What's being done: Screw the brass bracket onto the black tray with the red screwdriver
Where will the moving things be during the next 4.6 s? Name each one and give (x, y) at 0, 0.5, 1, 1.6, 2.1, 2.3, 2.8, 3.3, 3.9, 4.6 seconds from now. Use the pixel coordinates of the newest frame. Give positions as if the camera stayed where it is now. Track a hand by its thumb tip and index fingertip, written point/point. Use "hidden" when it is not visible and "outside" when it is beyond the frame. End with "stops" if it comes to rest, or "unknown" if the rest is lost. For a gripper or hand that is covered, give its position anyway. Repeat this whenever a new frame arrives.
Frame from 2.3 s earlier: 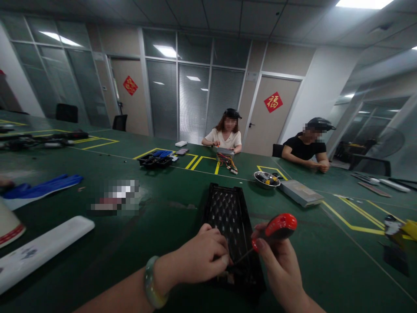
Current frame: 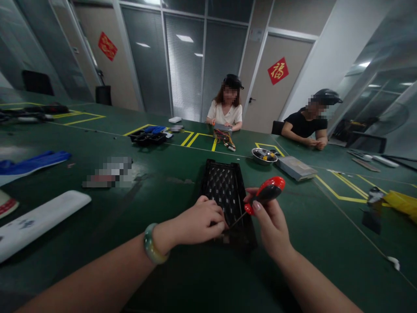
red and black screwdriver: (262, 197) (262, 202) (262, 198) (259, 194) (261, 201) (262, 199) (263, 200) (263, 197) (277, 192) (274, 192)
right hand: (255, 203)/(250, 192) (244, 210)/(250, 197) (255, 206)/(250, 191) (250, 203)/(252, 188) (242, 210)/(248, 197) (247, 207)/(249, 199) (251, 207)/(249, 197) (251, 203)/(254, 195) (270, 188)/(269, 187) (270, 186)/(268, 190)

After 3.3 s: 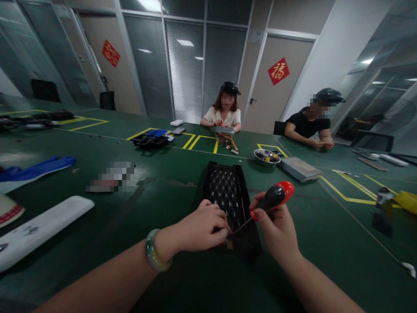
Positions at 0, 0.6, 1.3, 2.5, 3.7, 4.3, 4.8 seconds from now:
red and black screwdriver: (267, 202) (281, 196) (278, 195) (279, 196) (281, 197) (278, 199) (275, 199)
left hand: (229, 232)/(233, 239) (225, 214)/(230, 213) (225, 210)/(223, 209) (224, 203)/(222, 205) (235, 227)/(237, 229) (237, 236)/(239, 235) (236, 238)/(238, 237)
right hand: (255, 208)/(258, 199) (274, 192)/(272, 190) (274, 189)/(272, 193) (272, 191)/(272, 193) (275, 192)/(274, 194) (271, 195)/(270, 196) (266, 196)/(266, 197)

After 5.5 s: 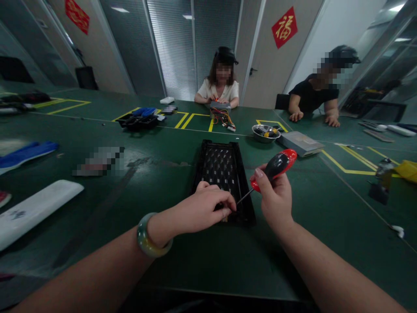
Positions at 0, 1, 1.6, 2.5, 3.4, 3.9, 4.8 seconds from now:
red and black screwdriver: (269, 172) (268, 180) (255, 208) (256, 203) (248, 204) (251, 207) (248, 215)
left hand: (230, 212)/(235, 212) (226, 187)/(230, 184) (227, 191)/(230, 181) (229, 188)/(230, 189) (228, 197)/(227, 193) (228, 197)/(228, 196) (224, 206)/(226, 209)
right hand: (256, 171)/(258, 171) (246, 184)/(251, 178) (231, 200)/(227, 189) (233, 197)/(233, 193) (230, 200)/(229, 196) (231, 201)/(229, 197) (228, 206)/(229, 202)

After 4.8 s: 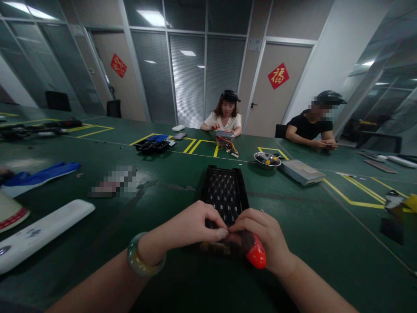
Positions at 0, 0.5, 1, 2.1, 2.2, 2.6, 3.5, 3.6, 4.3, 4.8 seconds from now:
red and black screwdriver: (250, 246) (255, 248) (255, 242) (288, 211) (286, 211) (283, 216) (275, 217) (275, 216) (266, 209) (263, 208)
left hand: (227, 236)/(229, 238) (229, 231)/(230, 232) (229, 230)/(230, 230) (232, 242)/(230, 244) (232, 242)/(230, 244) (232, 245)/(232, 245) (232, 247)/(229, 242) (233, 247)/(230, 242) (234, 250)/(234, 244) (234, 248)/(235, 245)
right hand: (231, 236)/(232, 231) (232, 235)/(233, 229) (232, 235)/(234, 227) (279, 200)/(275, 209) (275, 201)/(273, 210) (267, 207)/(267, 215) (258, 215)/(267, 204) (259, 214)/(265, 204) (248, 217)/(254, 207) (255, 217)/(254, 199)

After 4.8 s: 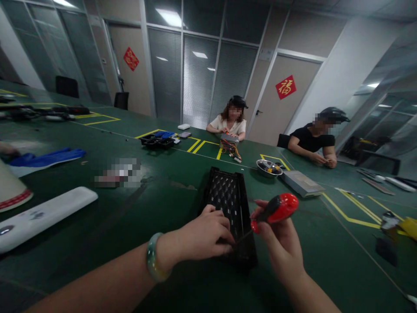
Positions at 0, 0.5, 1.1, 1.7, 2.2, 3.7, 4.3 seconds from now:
red and black screwdriver: (268, 215) (270, 222) (272, 217) (280, 226) (303, 217) (237, 209) (229, 206)
left hand: (234, 252)/(235, 249) (234, 255)/(236, 249) (234, 253)/(235, 249) (233, 254)/(235, 249) (233, 254)/(236, 249) (237, 242)/(233, 242) (238, 234)/(233, 236)
right hand: (260, 223)/(260, 205) (258, 232)/(259, 217) (257, 223)/(265, 214) (279, 217)/(271, 215) (292, 210)/(293, 206) (234, 218)/(232, 202) (236, 217)/(228, 206)

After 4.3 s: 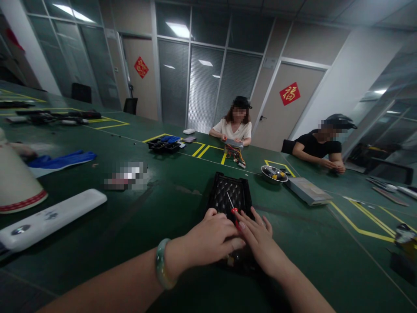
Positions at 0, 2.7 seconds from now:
left hand: (245, 243)/(239, 244) (241, 228)/(243, 233)

